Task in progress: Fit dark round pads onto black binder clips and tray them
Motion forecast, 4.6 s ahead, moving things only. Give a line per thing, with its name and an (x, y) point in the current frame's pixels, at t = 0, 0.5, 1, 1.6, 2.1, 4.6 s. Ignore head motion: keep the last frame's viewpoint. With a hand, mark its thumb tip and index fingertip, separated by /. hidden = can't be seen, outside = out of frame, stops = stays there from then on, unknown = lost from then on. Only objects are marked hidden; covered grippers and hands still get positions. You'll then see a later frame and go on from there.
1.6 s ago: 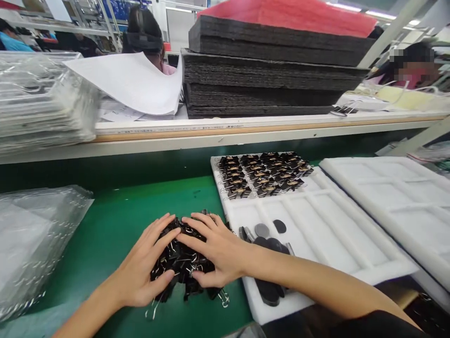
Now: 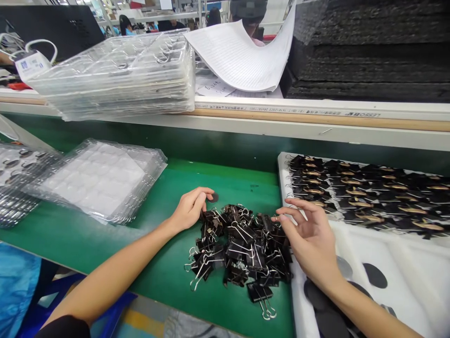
left hand: (205, 193)/(213, 194) (205, 192)/(211, 195) (211, 211)/(208, 215) (206, 195)/(216, 193) (212, 207)/(219, 200) (206, 191)/(213, 199)
right hand: (282, 215)/(291, 203) (278, 214)/(283, 204) (276, 214)/(287, 204) (270, 218)/(272, 214) (269, 218)/(266, 202) (266, 224)/(260, 209)

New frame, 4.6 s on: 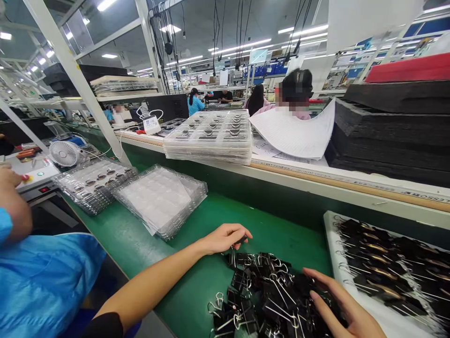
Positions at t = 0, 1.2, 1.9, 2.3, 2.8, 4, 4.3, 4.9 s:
dark round pad: (240, 238) (244, 228) (245, 235) stops
left hand: (247, 229)/(251, 239) (247, 236)/(249, 227) (250, 246)/(248, 233) (248, 240)/(248, 229) (248, 239)/(248, 231) (246, 239)/(246, 232) (248, 240)/(250, 232) (248, 236)/(250, 232)

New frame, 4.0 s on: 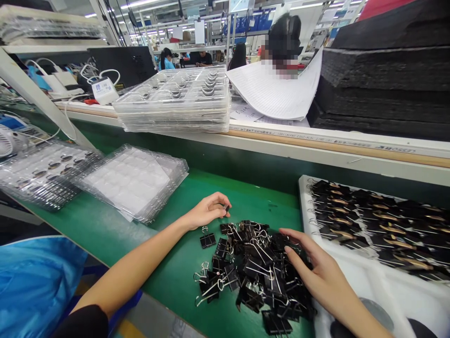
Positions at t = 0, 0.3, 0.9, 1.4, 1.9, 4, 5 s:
dark round pad: (226, 208) (226, 208) (226, 208) (226, 209) (225, 209) (217, 205) (218, 199)
round gold-rimmed watch case: hidden hidden hidden hidden hidden (126, 245) (229, 200)
left hand: (227, 212)/(227, 205) (229, 213)/(231, 205) (228, 209)/(231, 205) (230, 215)/(230, 207) (228, 215)/(227, 208) (131, 247)/(130, 239) (229, 208)/(219, 199)

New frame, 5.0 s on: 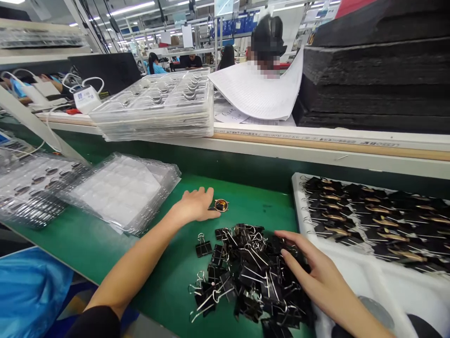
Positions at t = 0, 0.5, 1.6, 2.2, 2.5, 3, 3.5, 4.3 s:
dark round pad: (212, 205) (220, 197) (222, 207) (223, 202) (223, 202) (224, 203) (231, 211) (236, 210)
round gold-rimmed watch case: (221, 205) (221, 205) (222, 210) (222, 204) (223, 204) (223, 205) (231, 212) (236, 211)
black binder clip: hidden hidden (242, 231) (251, 202) (249, 217) (245, 210) stops
left hand: (223, 213)/(213, 204) (221, 202)/(223, 195) (228, 217)/(231, 210) (227, 209)/(225, 204) (225, 207)/(226, 205) (227, 207)/(226, 205) (234, 216)/(233, 215) (241, 218)/(240, 215)
right hand: (284, 248)/(276, 234) (283, 248)/(275, 234) (250, 227)/(246, 227) (260, 199)/(256, 199) (263, 201)/(268, 213) (245, 204)/(255, 217) (246, 179)/(245, 181) (252, 189)/(251, 183)

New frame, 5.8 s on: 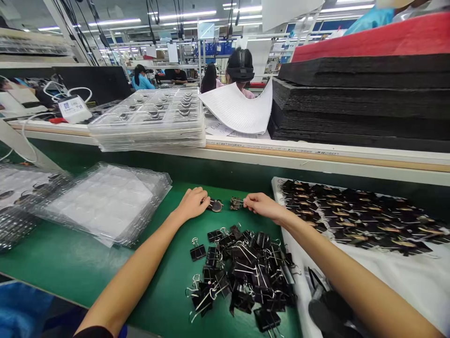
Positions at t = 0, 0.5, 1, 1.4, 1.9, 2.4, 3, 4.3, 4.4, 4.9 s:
dark round pad: (217, 206) (217, 207) (215, 206) (217, 206) (224, 206) (226, 207) (227, 206) (227, 200) (230, 201) (241, 204)
round gold-rimmed watch case: (217, 207) (217, 208) (215, 207) (217, 207) (224, 208) (226, 208) (227, 206) (227, 201) (230, 202) (241, 207)
black binder clip: (210, 204) (210, 206) (208, 205) (210, 206) (219, 207) (220, 207) (221, 203) (221, 200) (224, 201) (232, 205)
black binder clip: (236, 204) (232, 206) (231, 208) (232, 209) (231, 208) (231, 208) (232, 209) (233, 200) (236, 202) (250, 207)
left hand: (208, 198)/(204, 204) (209, 198)/(202, 207) (208, 197)/(201, 206) (209, 196)/(202, 206) (215, 197)/(209, 209) (217, 197)/(210, 209) (220, 197)/(221, 197) (219, 195)/(219, 197) (221, 194)/(222, 197) (229, 206)/(237, 202)
right hand: (241, 200)/(246, 208) (232, 189)/(234, 193) (232, 185)/(232, 184) (233, 186)/(234, 184) (234, 186)/(234, 185) (235, 186)/(234, 187) (235, 187)/(235, 187) (239, 182)/(238, 183) (238, 193)/(238, 190) (249, 215)/(244, 193)

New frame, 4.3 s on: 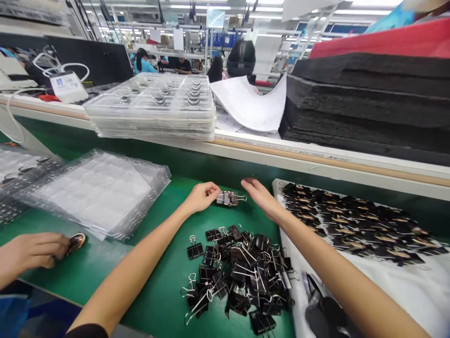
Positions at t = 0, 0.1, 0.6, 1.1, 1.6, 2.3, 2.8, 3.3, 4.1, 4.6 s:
dark round pad: (227, 198) (231, 199) (245, 204) (248, 204) (246, 211) outside (431, 247) (447, 251) hidden hidden
round gold-rimmed watch case: (227, 199) (231, 201) (244, 207) (248, 204) (246, 209) outside (430, 248) (447, 252) hidden hidden
black binder clip: (221, 198) (224, 199) (235, 205) (237, 203) (234, 206) outside (414, 244) (430, 248) hidden hidden
black binder clip: (233, 199) (237, 201) (255, 208) (259, 205) (259, 211) outside (449, 252) outside hidden hidden
round gold-rimmed watch case: (75, 243) (75, 243) (75, 243) (75, 243) (75, 243) hidden hidden hidden (77, 246) (114, 273)
left hand: (220, 193)/(220, 195) (223, 192)/(223, 195) (233, 205)/(242, 202) (242, 209)/(243, 186) (242, 211)/(243, 206) unknown
right hand: (242, 181)/(239, 181) (240, 193)/(239, 189) (254, 217)/(249, 193) (260, 210)/(252, 194) (255, 219)/(251, 197) outside outside/(441, 248) outside unknown

